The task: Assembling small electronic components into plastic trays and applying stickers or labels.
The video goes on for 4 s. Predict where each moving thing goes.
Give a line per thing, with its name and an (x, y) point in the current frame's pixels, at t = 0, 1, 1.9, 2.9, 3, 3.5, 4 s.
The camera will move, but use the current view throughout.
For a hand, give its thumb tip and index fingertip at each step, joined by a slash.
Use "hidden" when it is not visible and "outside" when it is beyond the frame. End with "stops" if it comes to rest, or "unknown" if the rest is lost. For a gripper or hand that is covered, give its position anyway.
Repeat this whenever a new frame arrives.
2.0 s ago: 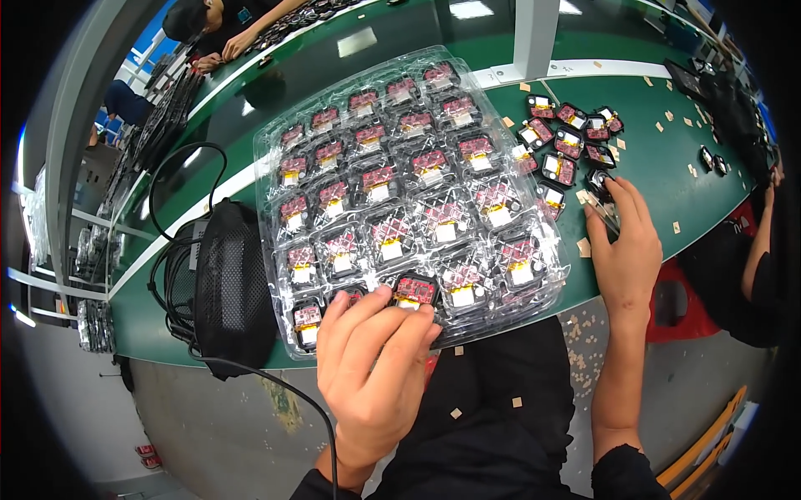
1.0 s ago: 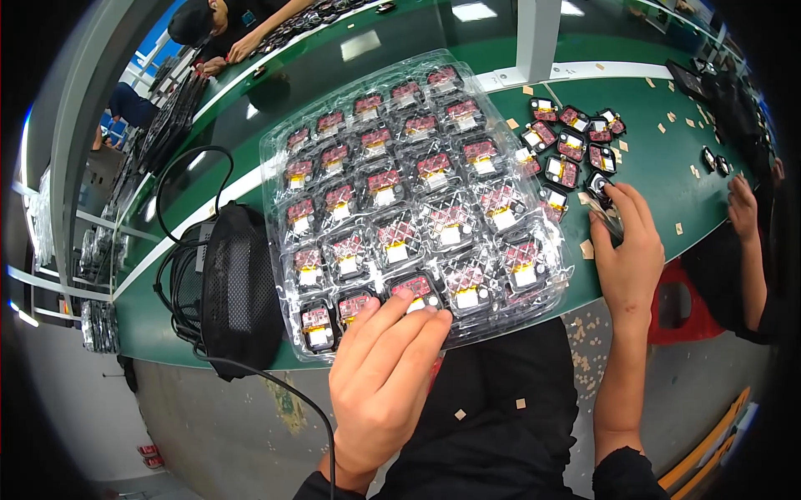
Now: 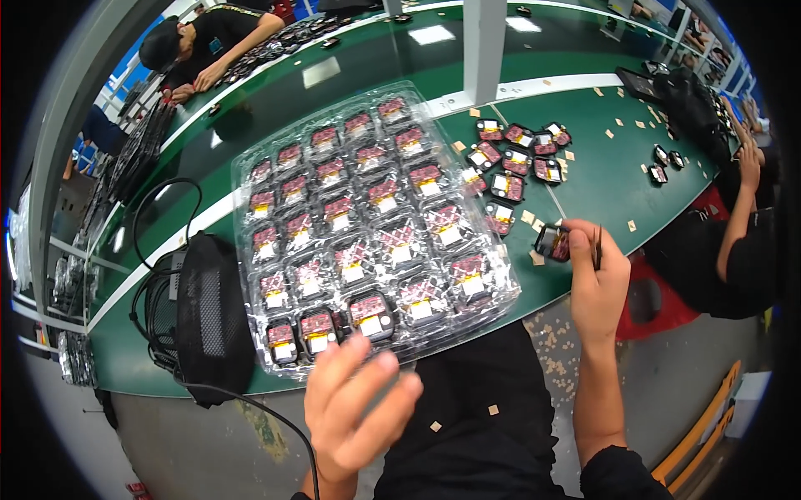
black smartwatch case with red circuit board: (554, 242) (426, 410) (424, 399) (436, 397) stops
metal tweezers: (598, 247) (479, 378) (451, 389) (459, 388) stops
left hand: (414, 388)/(415, 379) (455, 458)/(427, 378) (427, 426)/(428, 370) (438, 418)/(436, 370) (440, 418)/(436, 369) (458, 421)/(437, 368) (461, 424)/(440, 368)
right hand: (571, 234)/(566, 229) (454, 387)/(467, 369) (456, 395)/(463, 380) (464, 392)/(471, 383) stops

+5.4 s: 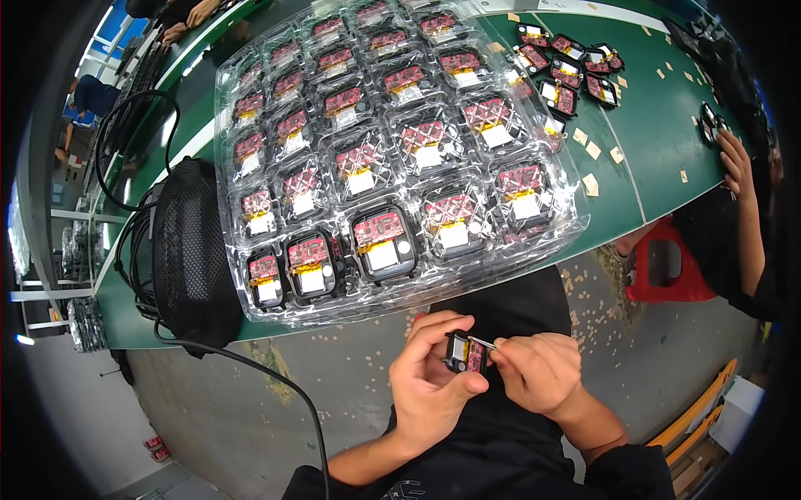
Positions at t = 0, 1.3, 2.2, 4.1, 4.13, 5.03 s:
black smartwatch case with red circuit board: (466, 354) (467, 281) (445, 248) (469, 231) stops
black smartwatch case with red circuit board: (552, 131) (556, 127) (551, 129) (593, 163) (600, 164) (491, 344)
metal tweezers: (487, 344) (572, 160) (568, 158) (605, 197) (613, 198) (533, 342)
left hand: (493, 387)/(466, 315) (534, 312)/(469, 266) (473, 299)/(447, 245) (521, 380)/(538, 366) (530, 406)/(546, 401) (486, 385)/(477, 311)
right hand: (492, 349)/(503, 339) (556, 154)/(569, 129) (555, 160)/(567, 133) (572, 189)/(601, 178) (577, 188)/(608, 179) (529, 356)/(538, 324)

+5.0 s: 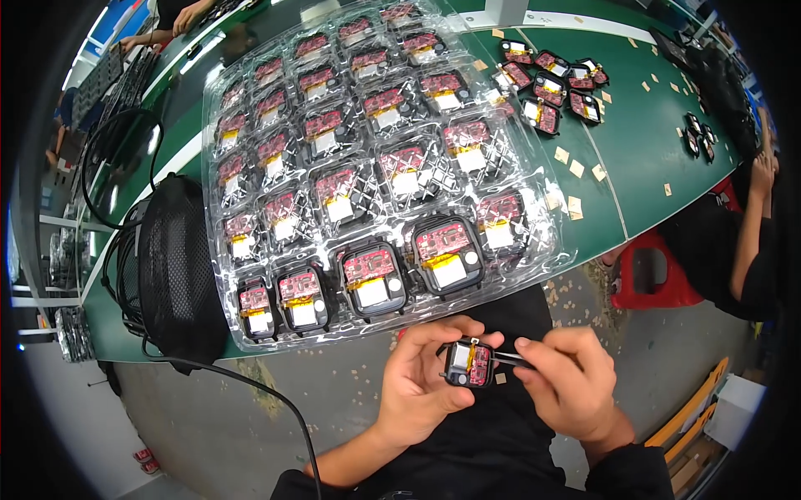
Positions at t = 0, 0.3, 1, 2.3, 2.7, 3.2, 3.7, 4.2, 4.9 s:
black smartwatch case with red circuit board: (469, 364) (469, 373) (468, 373) (503, 387) (514, 237) (495, 213) stops
black smartwatch case with red circuit board: (541, 116) (541, 116) (541, 116) (541, 116) (541, 116) (541, 116) (541, 116) (541, 116) (581, 332)
metal tweezers: (513, 359) (493, 355) (494, 356) (544, 413) (530, 298) (520, 292) hidden hidden hidden
left hand: (466, 403)/(456, 331) (473, 415)/(451, 341) (476, 409)/(456, 337) (506, 388)/(511, 392) (437, 313)/(423, 288) (426, 303)/(415, 277) (432, 293)/(419, 272) (426, 298)/(416, 270) (502, 424)/(487, 352)
right hand: (510, 372)/(517, 343) (507, 359)/(504, 345) (505, 365)/(505, 344) (493, 400)/(509, 381) (550, 280)/(531, 248) (558, 278)/(520, 233) (560, 254)/(513, 216) (577, 205)/(558, 154) (537, 383)/(594, 342)

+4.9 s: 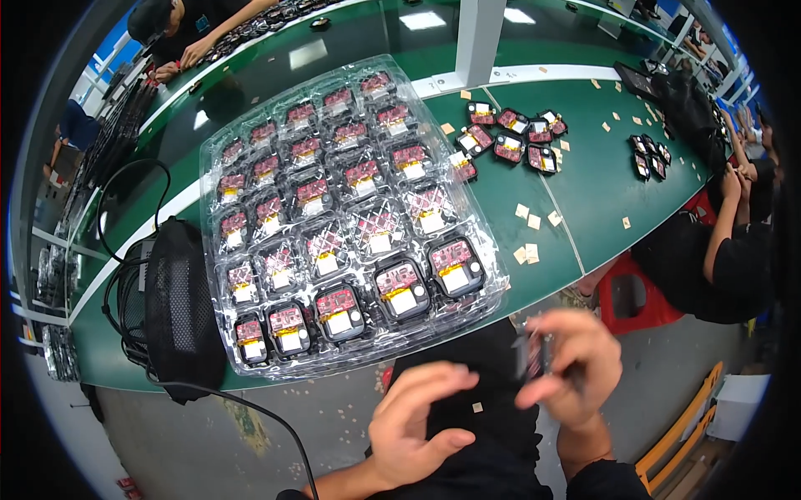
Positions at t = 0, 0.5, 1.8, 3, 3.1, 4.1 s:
black smartwatch case with red circuit board: (533, 355) (439, 400) (436, 395) (434, 404) (429, 412) (242, 279)
metal tweezers: hidden (495, 410) (463, 381) (460, 390) (468, 391) hidden
left hand: (474, 437)/(457, 377) (438, 433)/(434, 372) (425, 418)/(432, 364) (421, 423)/(420, 373) (419, 439)/(417, 384) (254, 304)/(247, 294)
right hand: (503, 401)/(554, 364) (453, 454)/(478, 388) (470, 388)/(471, 376) (475, 388)/(477, 379) (481, 386)/(484, 377) (497, 214)/(481, 184)

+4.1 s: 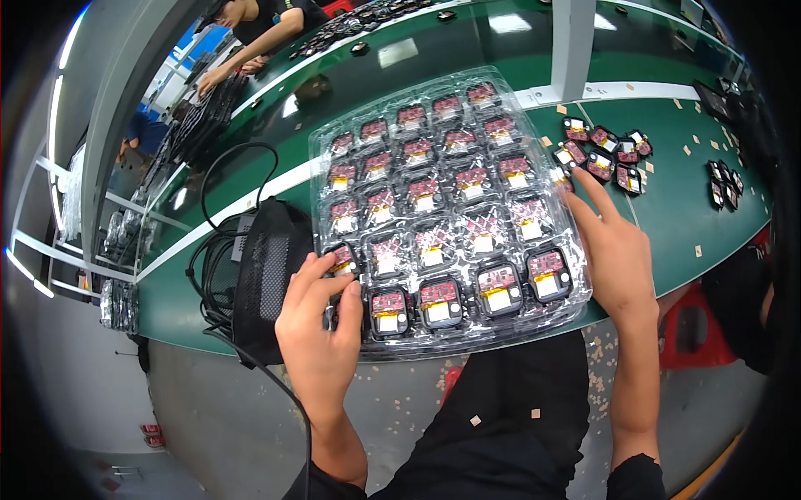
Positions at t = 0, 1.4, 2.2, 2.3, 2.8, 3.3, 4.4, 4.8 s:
black smartwatch case with red circuit board: (562, 180) (498, 406) (496, 393) (497, 394) (500, 396) (495, 403) (383, 256) (380, 256)
black smartwatch case with red circuit board: (599, 165) (599, 165) (599, 165) (599, 165) (599, 165) (599, 165) (604, 219) (620, 286)
metal tweezers: hidden (529, 440) (520, 385) (520, 386) (523, 388) (526, 392) (606, 247) (642, 349)
left hand: (350, 286)/(344, 277) (479, 441)/(490, 370) (475, 418)/(489, 366) (478, 420)/(492, 368) (486, 425)/(495, 367) (486, 437)/(487, 383) (390, 290)/(383, 273) (459, 401)/(453, 387)
right hand: (582, 229)/(571, 198) (485, 453)/(521, 407) (530, 386)/(533, 378) (530, 387)/(533, 380) (528, 391)/(534, 382) (536, 390)/(540, 381) (596, 242)/(611, 231) (599, 318)/(640, 287)

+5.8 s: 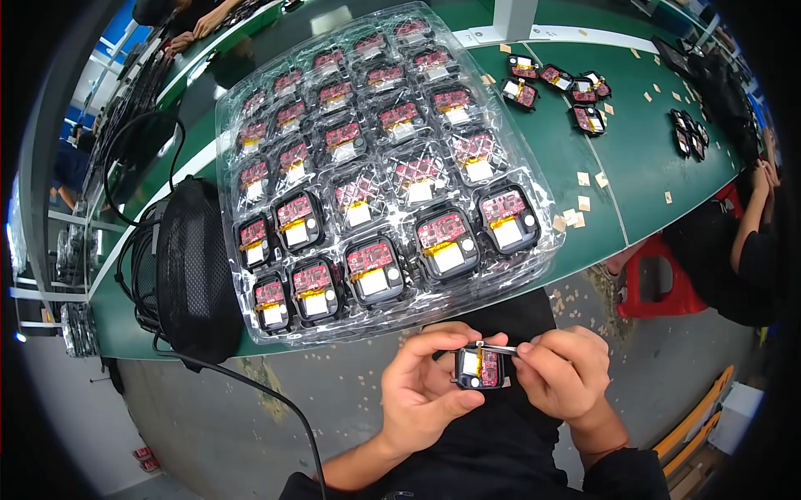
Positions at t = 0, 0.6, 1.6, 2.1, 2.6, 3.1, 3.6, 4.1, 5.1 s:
black smartwatch case with red circuit board: (481, 367) (479, 370) (481, 370) (474, 403) (355, 198) (356, 194) (349, 197) stops
black smartwatch case with red circuit board: (588, 120) (588, 120) (588, 120) (588, 120) (590, 124) (597, 143) (591, 203) (513, 396) (480, 361)
metal tweezers: (506, 349) (505, 351) (506, 349) (563, 245) (593, 160) (598, 175) (601, 243) (554, 426) (498, 346)
left hand: (477, 406)/(457, 335) (479, 408)/(462, 338) (483, 402)/(467, 330) (488, 441)/(452, 384) (383, 241)/(360, 223) (377, 252)/(366, 218) (475, 400)/(486, 405) (476, 388)/(522, 356) (482, 389)/(466, 333)
right hand: (516, 352)/(522, 346) (511, 356)/(519, 345) (510, 352)/(519, 344) (573, 293)/(583, 279) (585, 159)/(597, 142) (586, 165)/(604, 151) (578, 231)/(606, 204) (509, 421)/(523, 390) (511, 353)/(514, 343)

